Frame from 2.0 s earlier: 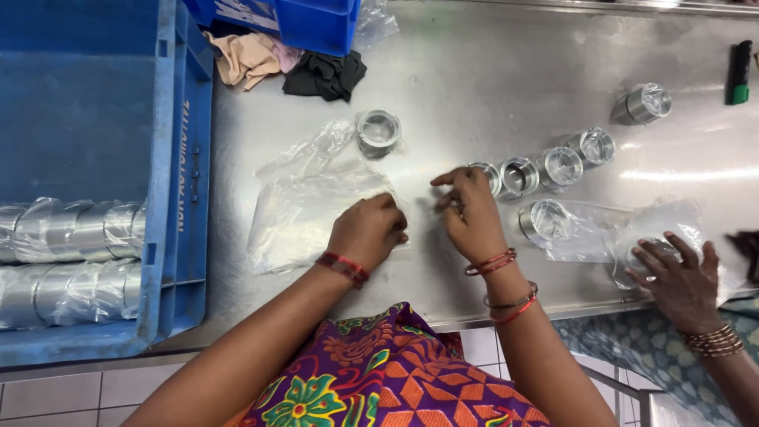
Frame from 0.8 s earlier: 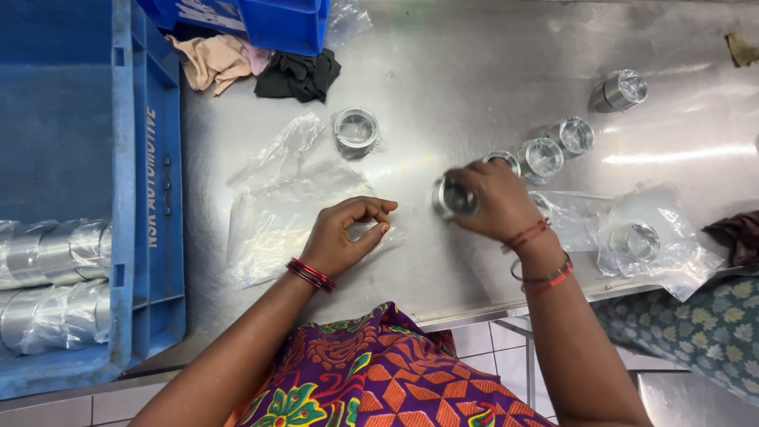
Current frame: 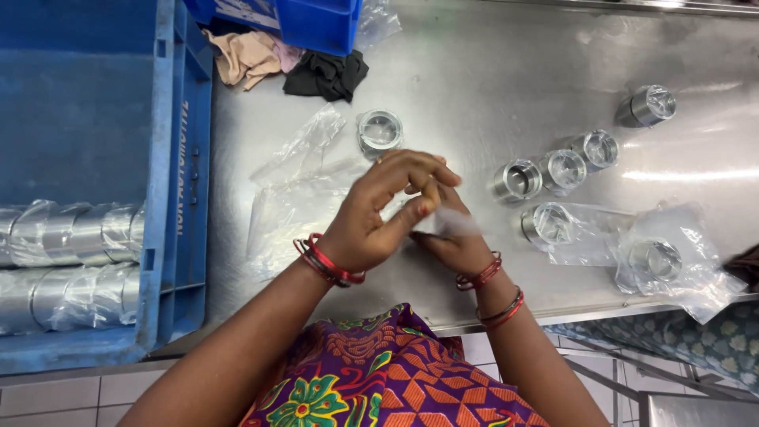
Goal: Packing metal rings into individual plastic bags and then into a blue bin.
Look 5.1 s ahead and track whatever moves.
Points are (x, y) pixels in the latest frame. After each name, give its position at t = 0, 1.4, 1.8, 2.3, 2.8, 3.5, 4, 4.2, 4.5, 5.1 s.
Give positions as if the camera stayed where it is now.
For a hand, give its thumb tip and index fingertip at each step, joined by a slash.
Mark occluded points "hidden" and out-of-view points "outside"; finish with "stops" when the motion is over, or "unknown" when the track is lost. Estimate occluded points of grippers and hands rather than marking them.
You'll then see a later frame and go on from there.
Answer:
shiny metal ring: (518, 180) (505, 202) (474, 196) (470, 197) (433, 225) (416, 187) (445, 229) (477, 203) (445, 145) (433, 126)
small clear plastic bag: (441, 216) (434, 133) stops
small clear plastic bag: hidden (399, 226) (406, 238) (403, 240) (419, 229) (440, 209) (448, 241) (475, 203) (445, 145) (433, 126)
pile of clear plastic bags: (296, 216) (296, 216) (296, 216) (296, 216) (296, 216) (296, 216) (296, 216) (296, 216) (316, 214) (347, 224)
left hand: (432, 207)/(429, 205) (407, 213)/(400, 211) (404, 231)/(405, 223) (408, 229)/(410, 220) (420, 224)/(419, 218) (457, 182)/(452, 182) (431, 246)/(428, 242) (389, 227)/(397, 211) (367, 224)/(374, 222) (399, 197)/(400, 185)
right hand: (409, 235)/(413, 190) (499, 226)/(502, 177) (435, 221)/(442, 209) (458, 227)/(477, 170) (450, 232)/(458, 205) (408, 226)/(426, 180) (451, 233)/(443, 218) (470, 212)/(477, 203) (455, 187)/(454, 152) (481, 220)/(471, 206)

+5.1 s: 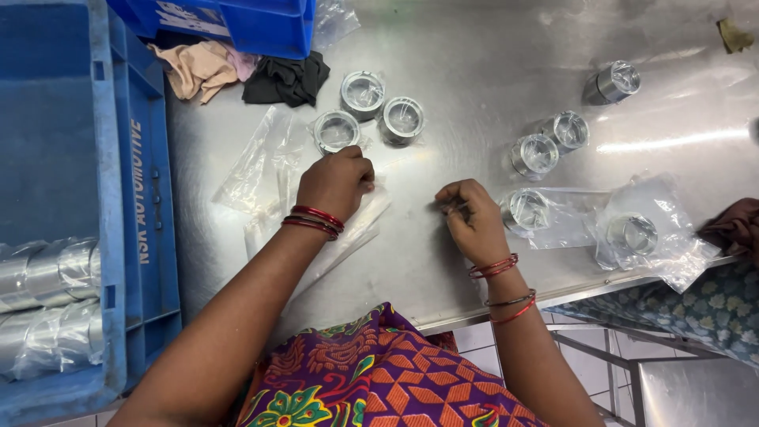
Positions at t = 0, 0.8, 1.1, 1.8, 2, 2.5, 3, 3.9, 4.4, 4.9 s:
metal ring in plastic bag: (337, 133) (337, 133) (337, 133) (337, 133) (337, 133) (337, 133) (337, 133) (352, 128) (497, 78) (452, 146)
shiny metal ring: (401, 121) (401, 121) (401, 121) (401, 121) (401, 121) (401, 121) (401, 121) (411, 149) stops
small clear plastic bag: (401, 121) (401, 121) (401, 121) (401, 121) (401, 121) (401, 121) (401, 121) (411, 149) stops
pile of clear plastic bags: (318, 231) (326, 260) stops
left hand: (372, 197)/(371, 184) (389, 216)/(389, 204) (389, 212)/(389, 209) (379, 225)/(374, 208) (344, 227)/(336, 207) (290, 171)/(246, 134) (285, 168)/(290, 145) (368, 148)/(351, 107) (516, 115)/(498, 56) (449, 182)/(462, 135)
right hand: (457, 212)/(445, 199) (396, 213)/(400, 218) (398, 212)/(403, 219) (391, 231)/(405, 192) (391, 217)/(395, 189) (337, 233)/(350, 165) (386, 148)/(406, 94) (404, 159)/(398, 131) (563, 149)/(561, 102) (566, 153)/(557, 114)

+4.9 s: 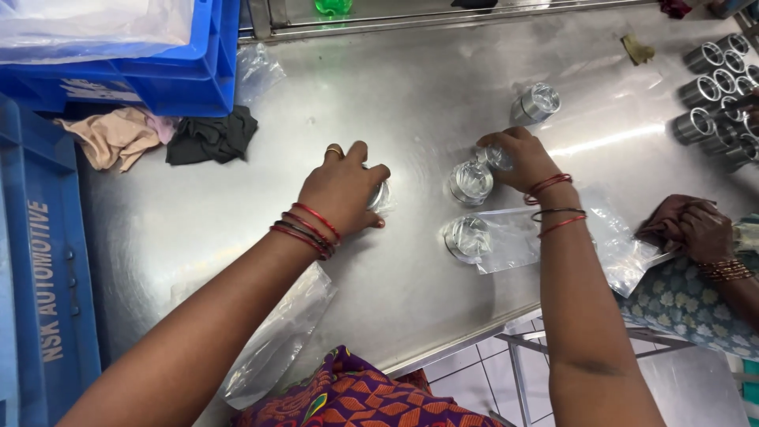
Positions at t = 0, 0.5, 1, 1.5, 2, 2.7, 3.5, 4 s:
metal ring in plastic bag: (375, 190) (336, 191) (291, 193) outside outside hidden hidden hidden
shiny metal ring: (339, 189) (339, 189) (339, 189) (339, 189) (339, 189) (339, 189) (339, 189) (341, 173)
metal ring in plastic bag: (470, 181) (463, 182) (341, 190) outside outside hidden hidden hidden
metal ring in plastic bag: (495, 157) (470, 172) (365, 188) outside outside hidden hidden hidden
metal ring in plastic bag: (568, 246) (568, 246) (568, 246) (568, 246) (568, 246) (568, 246) (577, 229) (580, 97)
small clear plastic bag: (339, 189) (339, 189) (339, 189) (339, 189) (339, 189) (339, 189) (339, 189) (341, 173)
left hand: (376, 225)/(383, 177) (383, 205)/(383, 186) (325, 210)/(310, 169) outside outside outside (326, 214)/(362, 159) (347, 195)/(347, 150)
right hand: (496, 177)/(482, 141) (457, 196)/(461, 159) (343, 215)/(348, 163) outside outside (220, 230)/(213, 188) (556, 233)/(591, 212) (555, 107)/(584, 82)

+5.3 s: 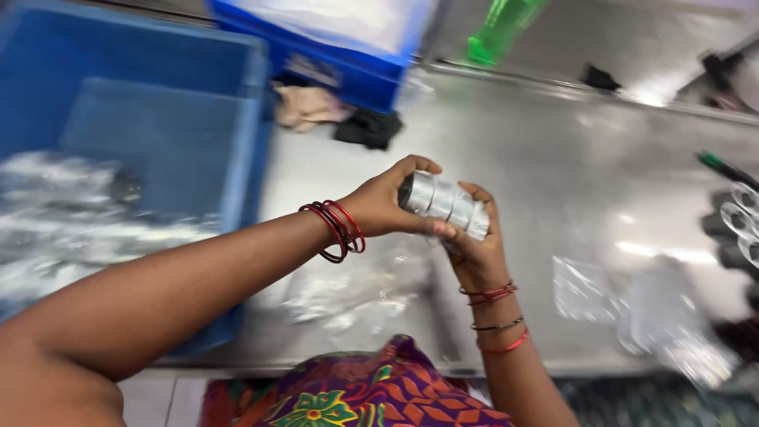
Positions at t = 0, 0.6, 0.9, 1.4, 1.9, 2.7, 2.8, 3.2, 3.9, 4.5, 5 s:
shiny metal ring: (417, 192) (111, 150) hidden hidden hidden hidden hidden hidden hidden hidden hidden
metal ring in plastic bag: (460, 210) (162, 140) (194, 179) hidden hidden (162, 182) stops
metal ring in plastic bag: (440, 200) (73, 144) (126, 181) hidden hidden (138, 178) stops
metal ring in plastic bag: (478, 219) (76, 138) (151, 183) (153, 177) (171, 179) (192, 185) stops
small clear plastic bag: (417, 192) (111, 150) hidden hidden hidden hidden hidden hidden hidden hidden hidden
left hand: (437, 225)/(441, 174) (120, 194)/(125, 108) (124, 203)/(157, 154) (173, 209)/(195, 157) (183, 210)/(205, 165) (356, 311)/(363, 289) (375, 314)/(383, 302) (404, 254)/(401, 248) (410, 239)/(414, 235) (410, 225)/(407, 227) (405, 233)/(405, 227)
right hand: (449, 228)/(466, 185) (98, 165)/(102, 110) (154, 112)/(177, 126) (128, 101)/(189, 115) (166, 115)/(197, 121) (445, 270)/(448, 253) (431, 270)/(440, 250) (418, 275)/(422, 243) (422, 271)/(418, 253) (430, 275)/(423, 252) (410, 239)/(408, 245)

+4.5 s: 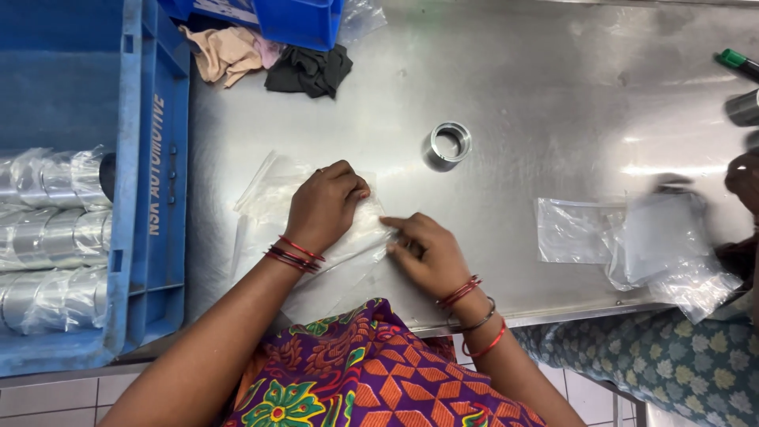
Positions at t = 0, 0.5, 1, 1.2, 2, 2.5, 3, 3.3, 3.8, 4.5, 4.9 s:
shiny metal ring: (447, 145) (447, 145) (447, 145) (447, 145) (424, 149) (373, 204) (369, 195) (375, 199) (360, 203) (337, 131) (337, 131)
small clear plastic bag: hidden (342, 218) (323, 225) (312, 225) (287, 222) (284, 233) (273, 210) (305, 218) (339, 219) (337, 131) (337, 131)
left hand: (364, 193)/(362, 194) (356, 204)/(355, 196) (356, 213)/(354, 201) (352, 209)/(351, 203) (338, 200)/(338, 197) (347, 205)/(347, 203) (324, 166)/(328, 169) (348, 210)/(343, 208) (355, 223)/(357, 213) (350, 213)/(350, 210) (347, 210)/(347, 208)
right hand: (391, 247)/(382, 222) (367, 207)/(368, 213) (362, 205)/(372, 212) (361, 206)/(371, 213) (420, 170)/(418, 122) (375, 212)/(389, 178) (357, 233)/(367, 177) (359, 198)/(365, 171) (384, 194)/(381, 195) (392, 211)/(389, 209) (406, 211)/(435, 191)

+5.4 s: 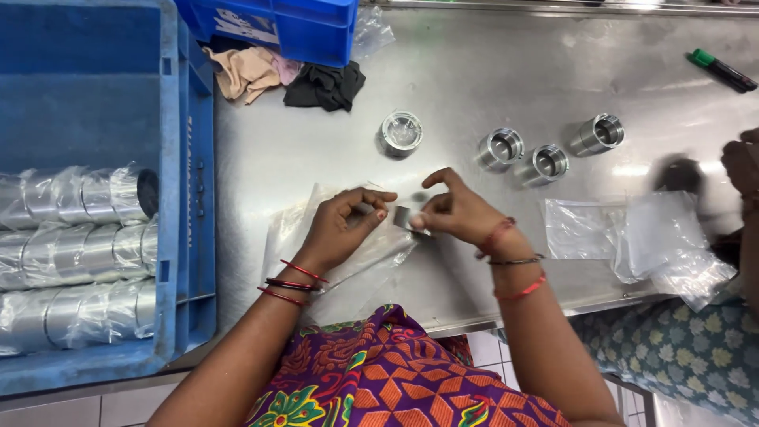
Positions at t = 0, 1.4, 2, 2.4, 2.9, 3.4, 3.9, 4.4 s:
shiny metal ring: (410, 217) (466, 183) (430, 137) stops
shiny metal ring: (500, 148) (500, 148) (500, 148) (500, 148) (478, 182) (404, 218) (400, 207) (413, 224)
small clear plastic bag: (389, 231) (463, 184) (430, 137) stops
small clear plastic bag: hidden hidden (388, 233) (388, 228) (387, 231) (395, 218) (398, 214) (412, 226)
left hand: (384, 215)/(382, 212) (368, 225)/(370, 218) (384, 227)/(384, 223) (377, 220)/(376, 216) (385, 229)/(383, 223) (389, 207)/(387, 207) (407, 250)/(404, 243) (403, 249)/(404, 238)
right hand: (420, 222)/(430, 181) (460, 199)/(466, 181) (442, 212)/(439, 199) (407, 229)/(413, 207) (475, 196)/(470, 158) (417, 251)/(408, 206) (397, 214)/(401, 201) (409, 214)/(411, 219)

